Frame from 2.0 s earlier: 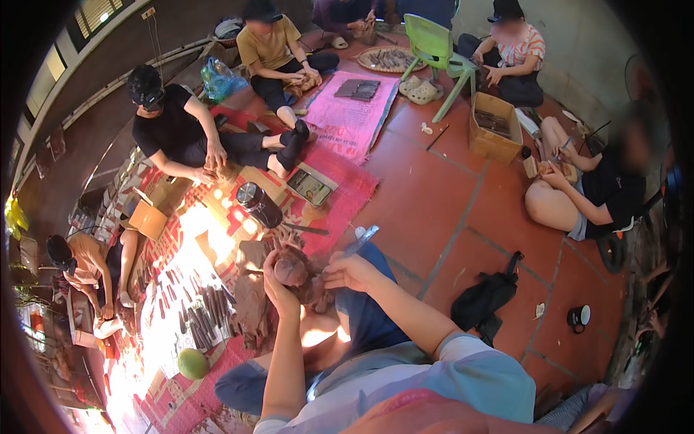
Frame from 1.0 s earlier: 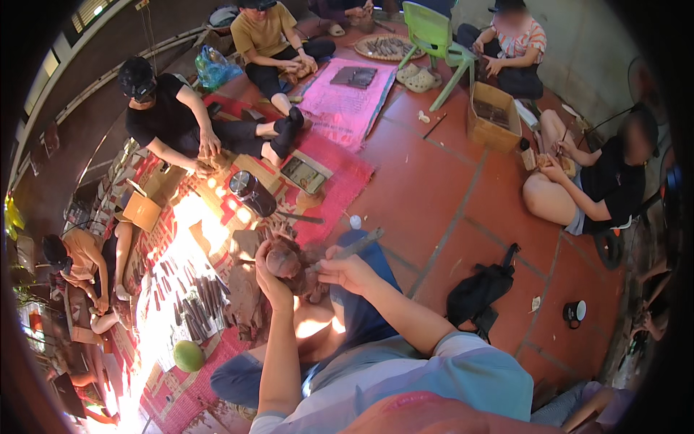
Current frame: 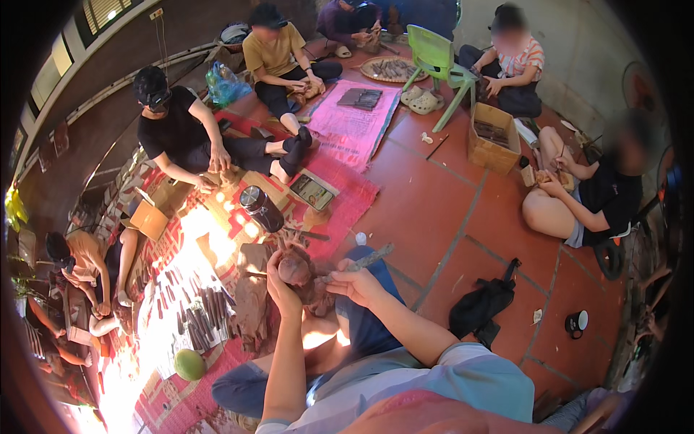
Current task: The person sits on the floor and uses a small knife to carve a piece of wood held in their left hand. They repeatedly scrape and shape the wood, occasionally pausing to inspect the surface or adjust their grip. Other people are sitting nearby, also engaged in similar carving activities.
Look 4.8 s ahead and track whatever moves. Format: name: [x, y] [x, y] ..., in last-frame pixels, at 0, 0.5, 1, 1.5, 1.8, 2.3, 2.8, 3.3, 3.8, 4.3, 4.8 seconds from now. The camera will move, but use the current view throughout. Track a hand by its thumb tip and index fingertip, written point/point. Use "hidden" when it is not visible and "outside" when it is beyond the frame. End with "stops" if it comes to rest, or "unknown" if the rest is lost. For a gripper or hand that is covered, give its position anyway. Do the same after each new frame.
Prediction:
carved wooden figurine: [304, 278] [301, 277] [301, 279] [294, 289] [294, 289] [294, 289] [294, 289] [297, 293] [298, 292] [296, 296] [290, 303]
flat metal carving knife: [360, 264] [358, 267] [363, 263] [439, 245] [414, 265] [408, 285] [356, 279] [367, 271] [375, 263] [364, 274] [380, 258]
left hand: [270, 266]/[282, 252] [268, 267]/[282, 254] [271, 265]/[283, 250] [311, 337]/[301, 334] [302, 326]/[299, 336] [313, 331]/[306, 342] [296, 230]/[290, 209] [312, 237]/[311, 224] stops
right hand: [335, 273]/[340, 267] [335, 273]/[341, 268] [338, 271]/[344, 266] [407, 239]/[411, 235] [384, 266]/[386, 260] [375, 288]/[375, 285] [326, 281]/[328, 279] [334, 282]/[336, 279] [340, 272]/[345, 271] [334, 281]/[338, 280] [341, 271]/[345, 269]

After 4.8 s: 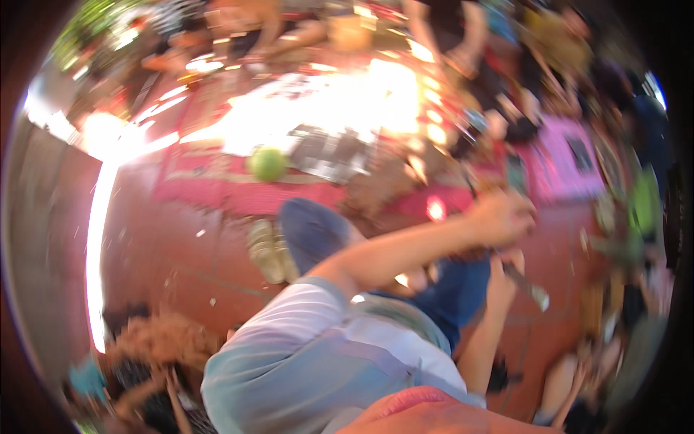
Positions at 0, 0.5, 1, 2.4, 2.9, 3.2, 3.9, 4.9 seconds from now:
carved wooden figurine: [477, 250] [465, 256] [466, 254] [463, 250] [465, 253] [460, 244] [458, 238] [458, 235]
flat metal carving knife: [525, 284] [527, 272] [519, 269] [518, 266] [520, 268] [515, 264] [521, 264] [527, 270]
left hand: [528, 224]/[531, 212] [526, 224]/[527, 212] [525, 222]/[526, 212] [518, 211]/[516, 192] stops
right hand: [495, 257]/[501, 261] [498, 254]/[503, 255] [491, 251]/[497, 255] [492, 242]/[499, 249] [488, 245]/[495, 253] [490, 243]/[495, 251] [490, 245]/[496, 250] [497, 247]/[504, 250]

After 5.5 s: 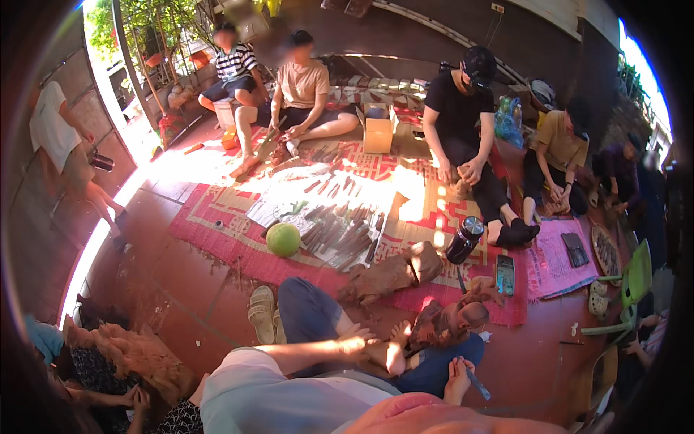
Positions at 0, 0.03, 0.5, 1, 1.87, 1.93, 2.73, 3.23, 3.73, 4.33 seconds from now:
flat metal carving knife: [476, 383] [478, 382] [480, 379] [479, 379] [479, 381] [479, 381] [479, 380] [469, 374] stops
left hand: [369, 350]/[380, 332] [369, 349]/[383, 329] [265, 96]/[212, 82] [303, 271]/[300, 273] [302, 274]/[302, 274] [303, 274]/[303, 275] [293, 372]/[294, 375] [280, 356]/[278, 355] [279, 376]/[275, 376] [447, 314]/[476, 268]

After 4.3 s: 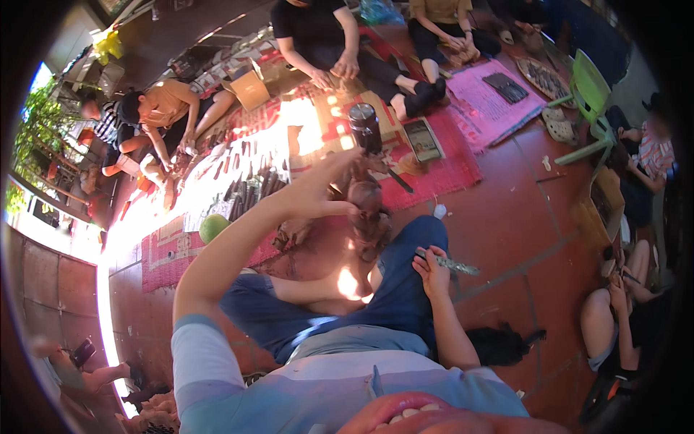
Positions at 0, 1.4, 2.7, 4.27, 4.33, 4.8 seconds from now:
carved wooden figurine: [368, 215] [356, 203] [355, 204] [370, 207] [373, 208] [360, 197]
flat metal carving knife: [448, 264] [465, 266] [461, 227] [429, 223] [430, 223] [383, 210]
left hand: [352, 214]/[358, 150] [378, 189]/[321, 154] [357, 200]/[349, 173] [347, 235]/[351, 225] [354, 245]/[355, 231] [349, 222]/[339, 196]
right hand: [431, 253]/[432, 248] [442, 249]/[443, 246] [421, 209]/[424, 203] [411, 223]/[416, 216] [409, 222]/[415, 214] [360, 210]/[366, 203]

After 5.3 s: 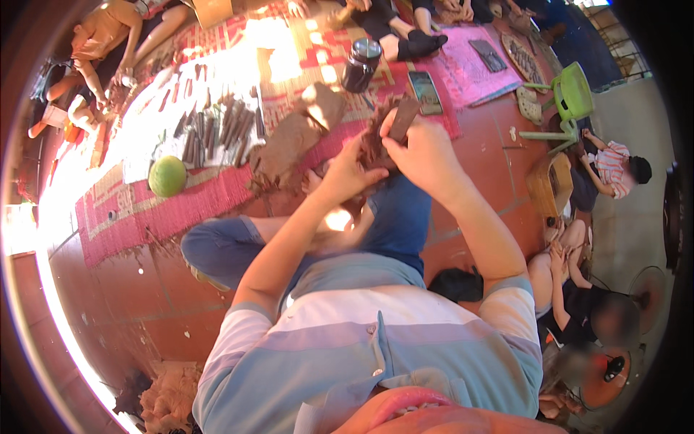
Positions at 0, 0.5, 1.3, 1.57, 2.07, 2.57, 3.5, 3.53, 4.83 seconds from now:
carved wooden figurine: [380, 143] [397, 140] [379, 161] [369, 163] [369, 163] [369, 163] [370, 162] [373, 161] [380, 154]
flat metal carving knife: [401, 122] [437, 143] [470, 110] [439, 111] [460, 132] [464, 144] [490, 164] [495, 167] [483, 190]
left hand: [385, 175]/[372, 134] [396, 168]/[387, 119] [382, 156]/[374, 116] [242, 146]/[239, 149] [320, 215]/[313, 212] [331, 201]/[323, 183] [392, 151]/[381, 115] [393, 153]/[383, 115] [377, 173]/[363, 144]
right hand: [389, 139]/[391, 132] [423, 144]/[425, 139] [456, 107]/[448, 102] [473, 98]/[451, 100] [445, 117]/[463, 90] [475, 139]/[474, 115] [500, 160]/[484, 138] [501, 162]/[486, 142] [460, 178]/[464, 166]

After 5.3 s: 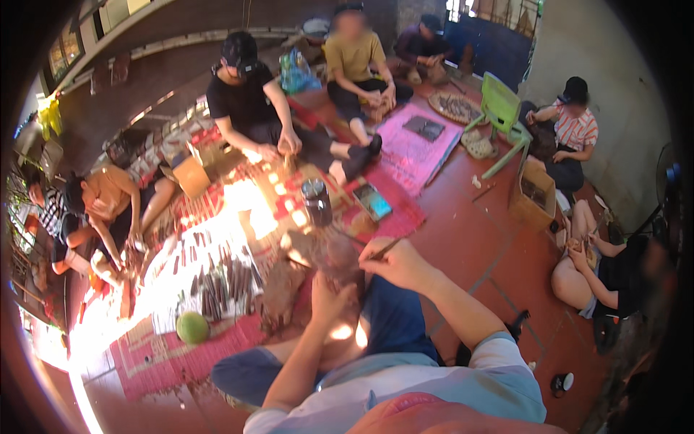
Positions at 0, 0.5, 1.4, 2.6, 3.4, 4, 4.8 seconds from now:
flat metal carving knife: [380, 253] [384, 261] [391, 277] [429, 260] [407, 249] [398, 253] [399, 249]
left hand: [356, 287]/[337, 268] [365, 284]/[340, 265] [355, 311]/[363, 309] [325, 273]/[321, 257] [331, 253]/[328, 238] [333, 254]/[330, 240] [357, 276]/[338, 250]
right hand: [367, 265]/[368, 262] [350, 269]/[347, 265] [380, 289]/[381, 285] [401, 256]/[404, 250] [364, 267]/[369, 263] [362, 266]/[367, 264] [367, 262]/[369, 260]

